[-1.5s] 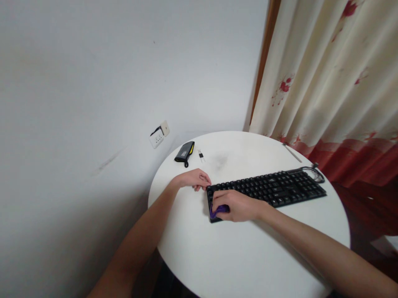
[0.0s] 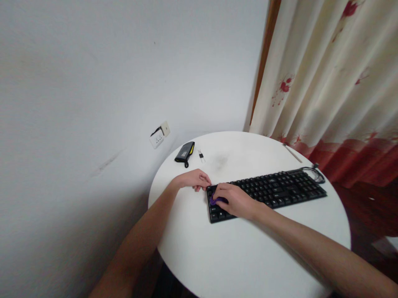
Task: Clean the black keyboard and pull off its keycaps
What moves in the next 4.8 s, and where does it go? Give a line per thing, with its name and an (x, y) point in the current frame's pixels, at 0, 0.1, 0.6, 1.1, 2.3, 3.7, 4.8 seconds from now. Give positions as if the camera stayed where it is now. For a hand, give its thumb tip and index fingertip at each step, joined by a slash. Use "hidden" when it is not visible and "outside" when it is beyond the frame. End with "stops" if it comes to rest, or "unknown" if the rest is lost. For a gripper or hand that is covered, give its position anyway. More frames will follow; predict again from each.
small purple cleaning cloth: (217, 200) (217, 210) (216, 216) (217, 207) (223, 180) (226, 179) (226, 180)
right hand: (217, 206)/(212, 207) (217, 212)/(212, 214) (217, 219)/(212, 220) (216, 208)/(212, 208) (224, 182)/(219, 183) (229, 180)/(225, 180) (230, 181)/(225, 182)

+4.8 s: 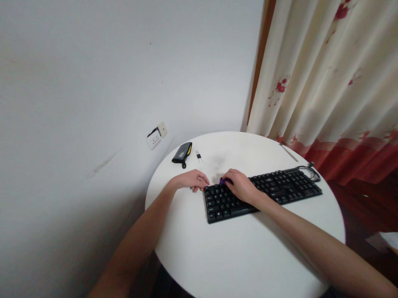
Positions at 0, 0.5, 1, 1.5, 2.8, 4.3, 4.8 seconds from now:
small purple cleaning cloth: (224, 180) (223, 183) (217, 193) (218, 197) (217, 206) (219, 215) (211, 224)
right hand: (228, 181)/(223, 182) (224, 185)/(220, 186) (218, 192)/(214, 193) (219, 197)/(215, 198) (220, 208)/(213, 210) (225, 215)/(219, 220) (219, 225)/(216, 231)

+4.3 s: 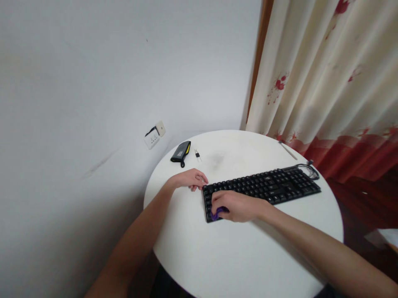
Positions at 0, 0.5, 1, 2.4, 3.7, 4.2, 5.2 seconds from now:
small purple cleaning cloth: (218, 214) (210, 223) (219, 221) (225, 181) (227, 176) (227, 177) (223, 183)
right hand: (223, 214)/(217, 219) (217, 224)/(214, 230) (223, 219)/(220, 227) (225, 184)/(221, 184) (228, 178)/(223, 179) (228, 179)/(223, 180) (226, 183)/(221, 183)

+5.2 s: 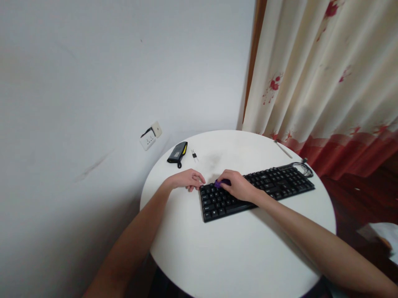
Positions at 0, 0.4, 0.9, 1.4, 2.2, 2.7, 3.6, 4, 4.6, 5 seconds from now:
small purple cleaning cloth: (220, 183) (222, 180) (220, 183) (222, 181) (228, 171) (226, 175) (227, 182) (222, 192) (226, 179) (226, 199)
right hand: (223, 183)/(218, 183) (223, 181)/(219, 181) (223, 182)/(219, 182) (224, 182)/(220, 182) (231, 171)/(226, 172) (229, 176)/(224, 177) (229, 180)/(225, 180) (225, 191)/(220, 192) (228, 181)/(223, 182) (228, 200)/(223, 201)

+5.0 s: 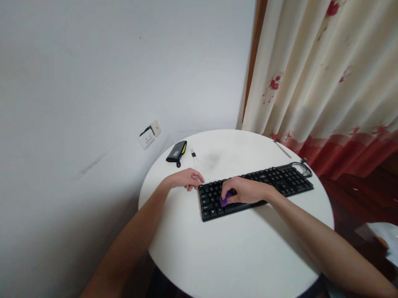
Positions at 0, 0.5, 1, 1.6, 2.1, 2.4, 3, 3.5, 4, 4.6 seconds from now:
small purple cleaning cloth: (225, 199) (224, 193) (226, 199) (240, 207) (237, 203) (236, 174) (235, 172) (238, 190) (243, 204) (240, 197)
right hand: (227, 200)/(222, 200) (227, 196)/(222, 198) (230, 203)/(225, 206) (239, 210)/(236, 210) (240, 204)/(234, 206) (238, 178)/(233, 178) (239, 176)/(233, 176) (241, 194)/(236, 194) (246, 206)/(241, 207) (244, 202)/(238, 203)

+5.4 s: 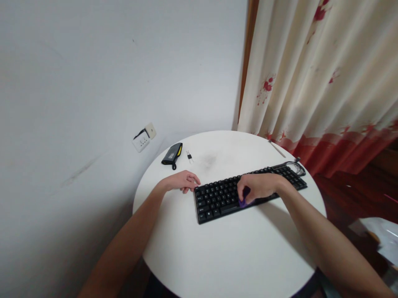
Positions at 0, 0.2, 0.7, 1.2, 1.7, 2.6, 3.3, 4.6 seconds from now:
small purple cleaning cloth: (244, 199) (237, 175) (227, 219) (260, 202) (254, 206) (228, 218) (250, 193) (231, 178)
right hand: (246, 201)/(240, 201) (239, 180)/(234, 181) (235, 221)/(224, 218) (264, 207)/(256, 203) (256, 211)/(247, 208) (236, 224)/(224, 222) (251, 197)/(243, 194) (235, 175)/(230, 175)

